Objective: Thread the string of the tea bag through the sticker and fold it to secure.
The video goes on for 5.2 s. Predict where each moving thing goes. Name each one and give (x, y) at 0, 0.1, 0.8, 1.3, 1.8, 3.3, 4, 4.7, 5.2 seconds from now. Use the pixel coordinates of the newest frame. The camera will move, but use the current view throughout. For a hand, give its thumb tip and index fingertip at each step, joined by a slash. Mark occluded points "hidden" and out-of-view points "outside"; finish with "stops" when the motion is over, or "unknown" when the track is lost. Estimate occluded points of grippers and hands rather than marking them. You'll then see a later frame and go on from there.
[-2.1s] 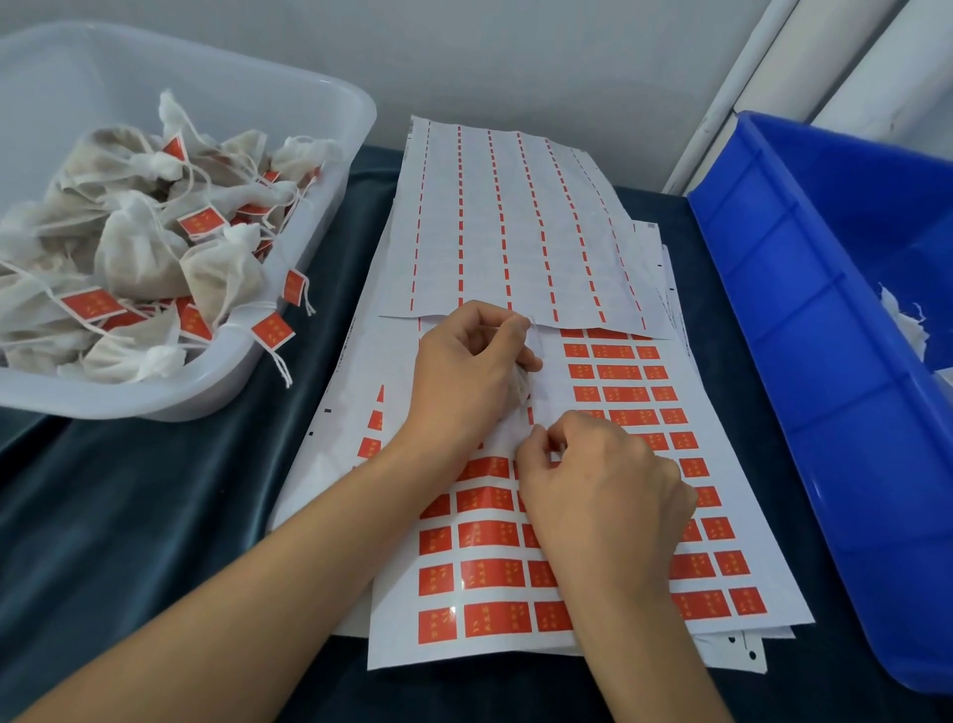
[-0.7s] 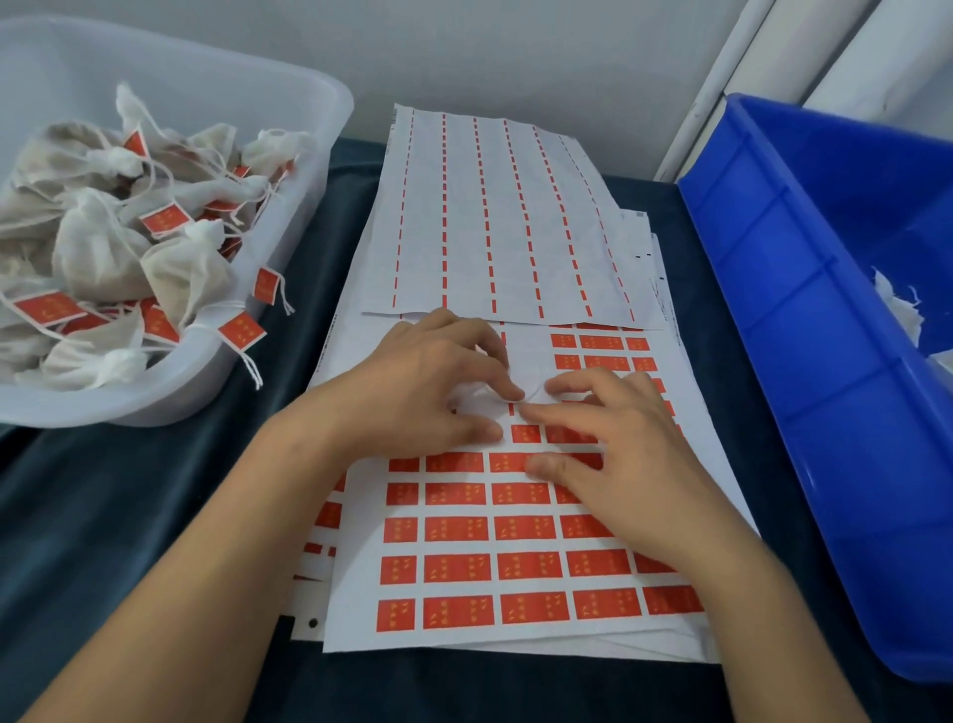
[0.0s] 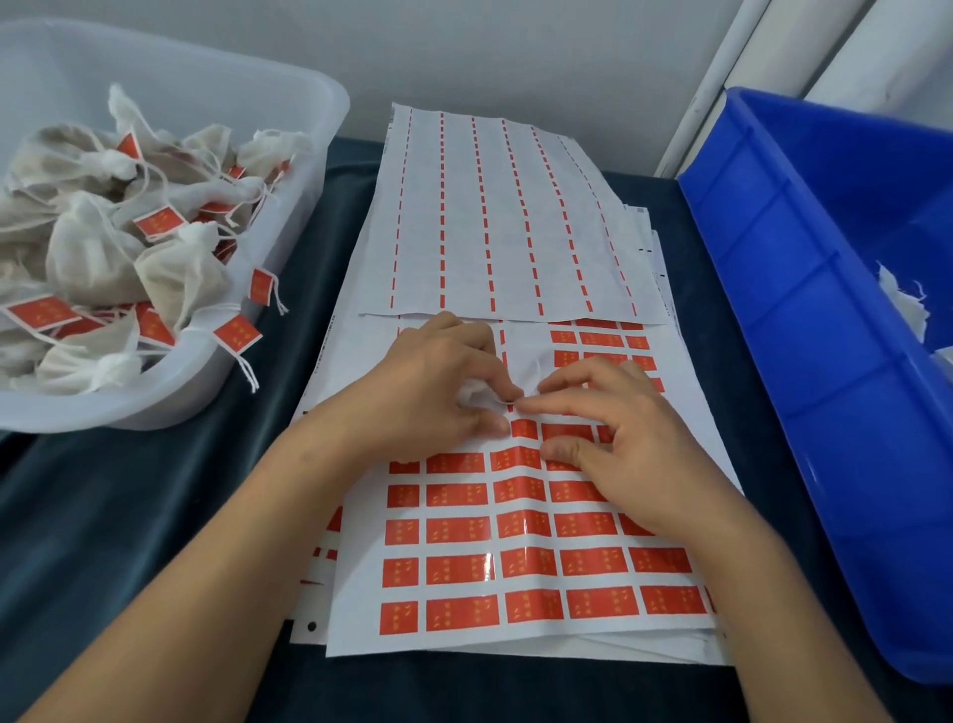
white tea bag with string: (478, 394) (476, 394) (471, 387) (472, 388) (472, 388) (470, 383) (463, 362) (488, 377) (496, 393)
red label sticker: (524, 429) (524, 429) (519, 431) (518, 431) (518, 429) (523, 432) (594, 339) (582, 320) (599, 322)
left hand: (515, 420)/(524, 391) (515, 419)/(524, 392) (501, 413)/(523, 389) (501, 411)/(522, 390) (501, 411)/(516, 389) (500, 409)/(509, 388) (505, 351)/(512, 361) (542, 363)/(534, 370) (545, 394)/(536, 375)
right hand: (539, 437)/(518, 405) (535, 440)/(506, 412) (515, 427)/(499, 416) (513, 425)/(503, 425) (509, 427)/(499, 413) (512, 433)/(516, 421) (591, 311)/(592, 307) (584, 307)/(574, 292) (601, 300)/(591, 296)

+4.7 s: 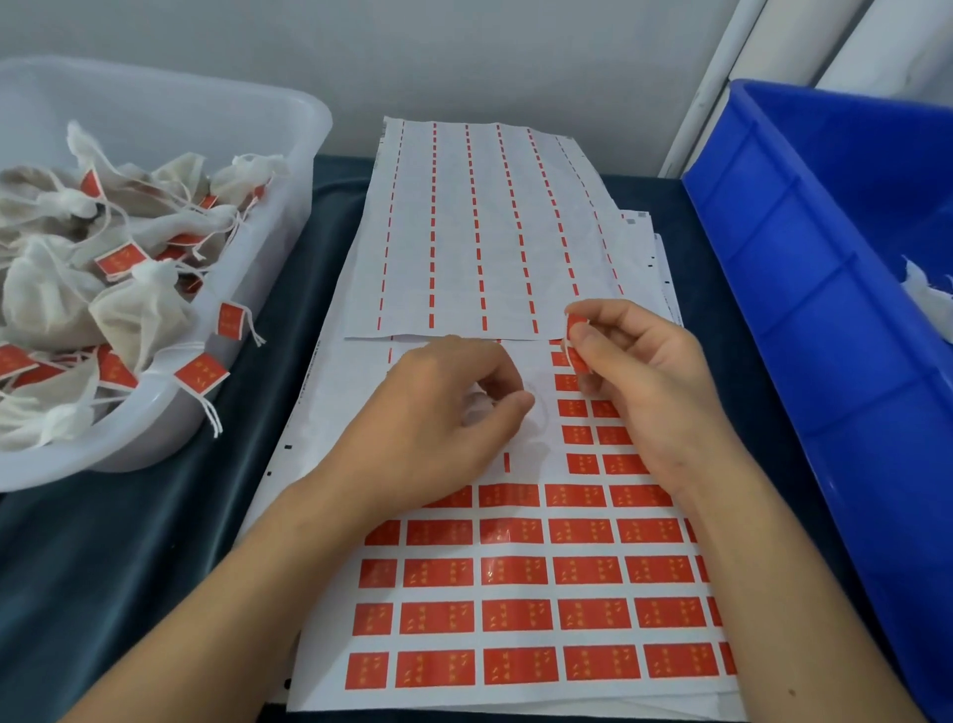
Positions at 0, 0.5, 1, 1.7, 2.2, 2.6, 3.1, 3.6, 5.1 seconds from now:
white tea bag with string: (476, 405) (487, 421) (473, 409) (474, 418) (476, 410) (486, 423) (484, 422) (480, 416) (462, 401)
red label sticker: (576, 340) (595, 341) (592, 342) (594, 338) (618, 332) (590, 365) (563, 360) (550, 361) (549, 412)
left hand: (533, 389)/(526, 396) (538, 421)/(530, 400) (540, 392)/(527, 408) (525, 407)/(511, 429) (541, 381)/(555, 409) (548, 409)/(556, 417) (533, 424)/(551, 420) (536, 412)/(539, 404) (521, 389)/(534, 421)
right hand: (578, 326)/(567, 310) (596, 317)/(586, 313) (593, 317)/(584, 314) (595, 314)/(588, 312) (617, 310)/(605, 301) (590, 336)/(583, 323) (573, 335)/(575, 331) (563, 331)/(566, 328) (544, 386)/(539, 379)

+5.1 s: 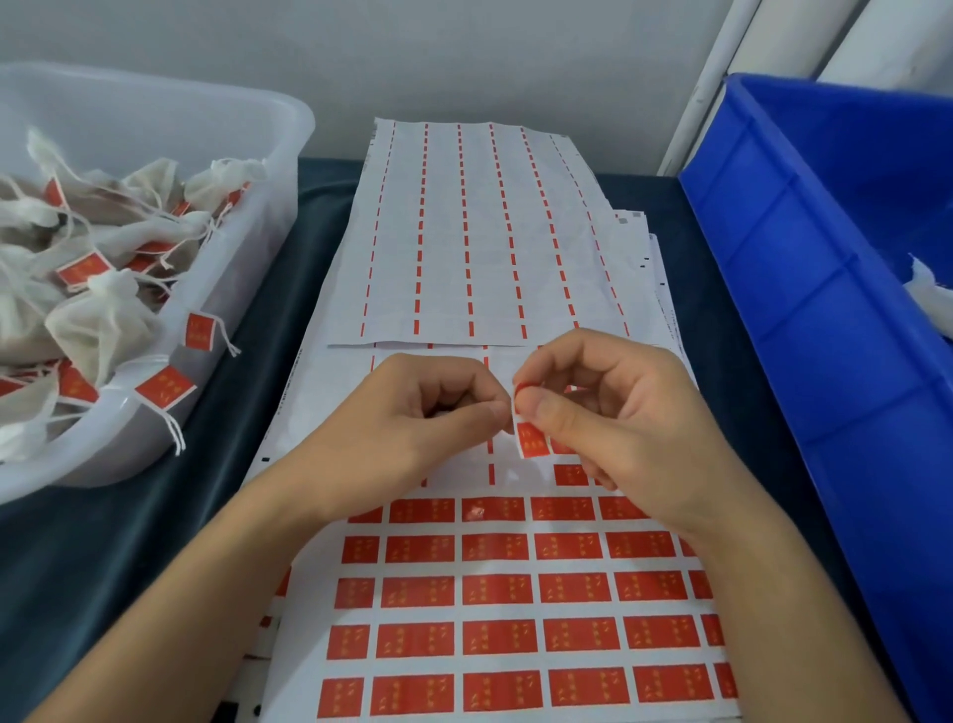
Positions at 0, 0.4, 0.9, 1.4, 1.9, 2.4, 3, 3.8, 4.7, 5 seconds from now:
white tea bag with string: (441, 413) (438, 411) (437, 412) (436, 414) (428, 392) (423, 385) (424, 385) (430, 393) (442, 398) (444, 399)
red label sticker: (530, 425) (532, 418) (526, 422) (521, 424) (503, 394) (493, 380) (493, 378) (503, 385) (502, 384) (500, 393)
left hand: (501, 400)/(516, 434) (495, 395)/(514, 430) (498, 396)/(515, 435) (517, 396)/(519, 431) (489, 388)/(490, 425) (491, 370)/(481, 406) (493, 365)/(488, 401) (502, 370)/(499, 401) (506, 387)/(502, 368) (505, 388)/(504, 373)
right hand: (526, 397)/(520, 390) (527, 389)/(522, 383) (515, 394)/(512, 385) (509, 391)/(503, 373) (527, 395)/(487, 375) (525, 380)/(514, 387) (522, 385)/(512, 395) (513, 385)/(508, 397) (517, 387)/(503, 392) (516, 387)/(513, 396)

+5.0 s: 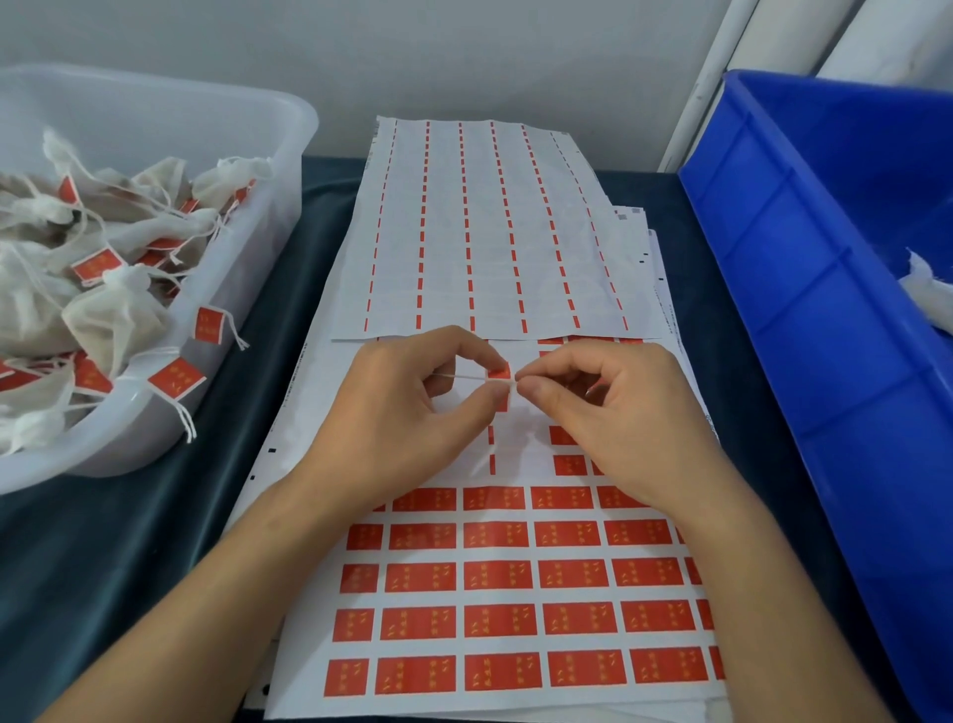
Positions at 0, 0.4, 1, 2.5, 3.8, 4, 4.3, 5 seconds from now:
red label sticker: (500, 385) (502, 395) (503, 392) (502, 392) (510, 405) (509, 407) (513, 404) (513, 389)
left hand: (505, 380)/(505, 365) (510, 385)/(506, 377) (503, 369)/(507, 380) (502, 369)/(510, 384) (496, 387)/(492, 398) (503, 387)/(495, 400) stops
right hand: (516, 379)/(513, 387) (519, 376)/(519, 384) (521, 366)/(514, 375) (516, 380)/(505, 368) (513, 385)/(511, 394) (513, 390)/(509, 396) (517, 385)/(515, 393) (506, 396)/(497, 406)

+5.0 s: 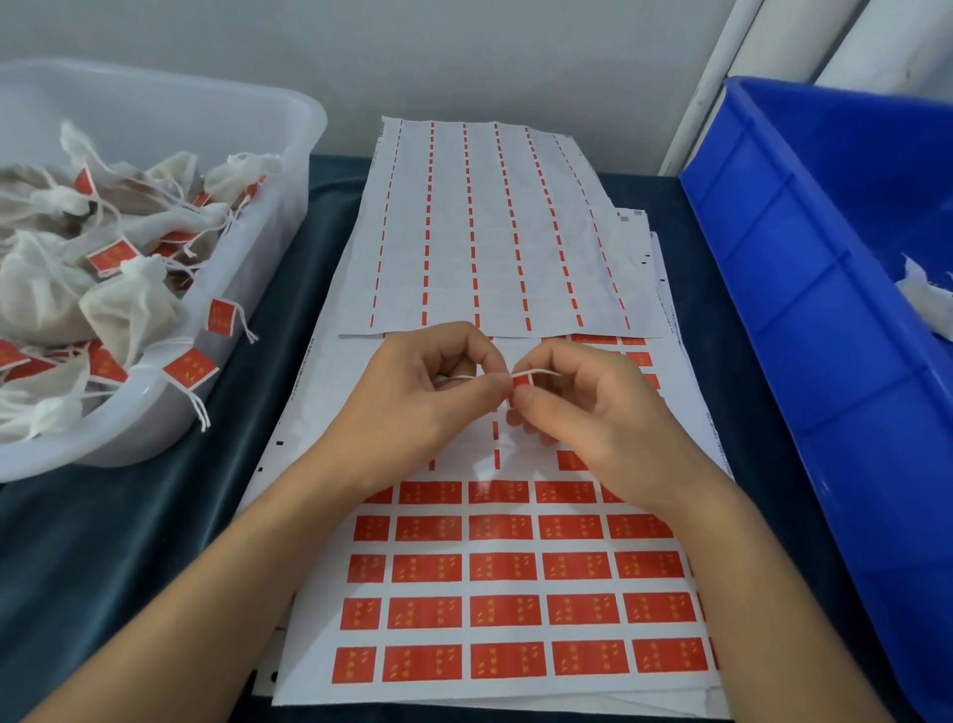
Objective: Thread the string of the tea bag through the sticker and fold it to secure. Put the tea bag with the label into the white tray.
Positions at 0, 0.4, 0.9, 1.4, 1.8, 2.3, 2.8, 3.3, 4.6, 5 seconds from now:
white tea bag with string: (450, 380) (449, 379) (455, 385) (459, 387) (458, 386) (455, 379) (452, 380) (460, 385) outside (44, 319)
red label sticker: (520, 383) (524, 382) (524, 393) (525, 398) (535, 384) (539, 378) (534, 382) (527, 397) outside outside
left hand: (507, 372)/(507, 390) (507, 365)/(508, 383) (510, 378)/(509, 388) (511, 378)/(513, 394) (509, 383)/(524, 364) (508, 366)/(523, 357) (504, 360)/(514, 367) (508, 373)/(511, 390) (34, 152)/(54, 183) (45, 214)/(63, 242)
right hand: (512, 390)/(503, 399) (505, 394)/(504, 403) (529, 381)/(524, 388) (531, 381)/(527, 387) (539, 363)/(536, 370) (544, 356)/(537, 365) (546, 354)/(535, 368) (529, 369)/(521, 381) (20, 108)/outside (51, 194)/(21, 185)

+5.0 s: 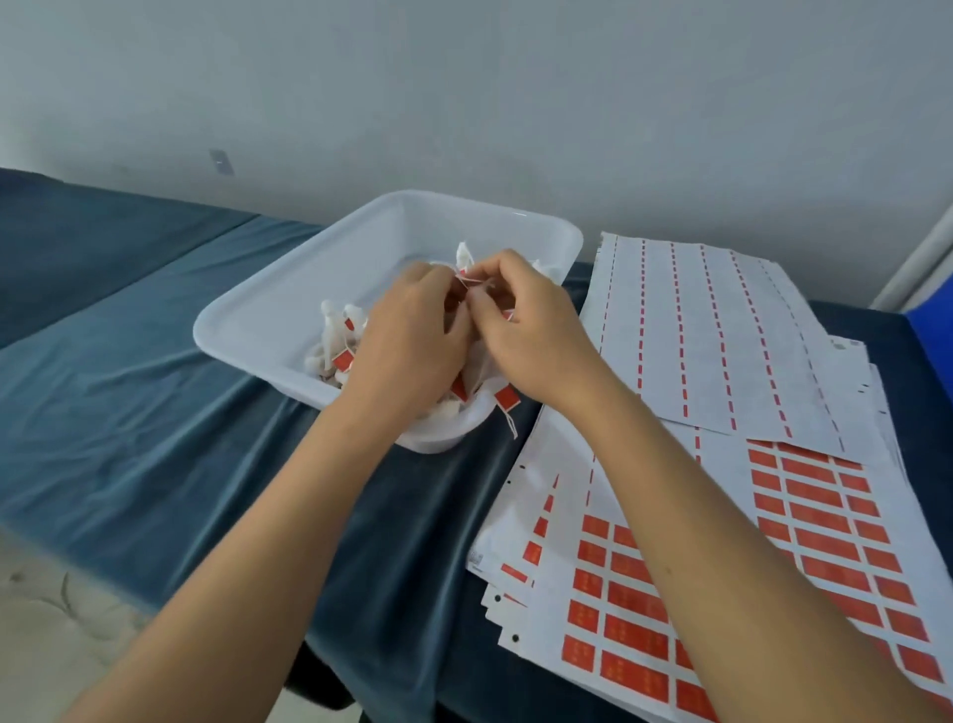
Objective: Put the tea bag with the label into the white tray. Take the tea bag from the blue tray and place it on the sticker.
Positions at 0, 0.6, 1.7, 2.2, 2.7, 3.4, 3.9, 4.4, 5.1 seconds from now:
white tea bag with string: (476, 358) (426, 320) stops
red label sticker: (471, 283) (490, 317) stops
white tea bag with string: hidden hidden outside outside outside outside outside outside (717, 445)
left hand: (461, 296)/(459, 312) (572, 313)/(578, 302) (781, 513)/(786, 472) (834, 553)/(848, 517) (843, 559)/(856, 526) (843, 557)/(856, 524) (843, 556)/(857, 526) (853, 554)/(871, 522) (737, 436)/(737, 432)
right hand: (477, 289)/(463, 282) (609, 304)/(584, 295) (840, 450)/(823, 453) outside outside outside outside outside (738, 389)/(729, 407)

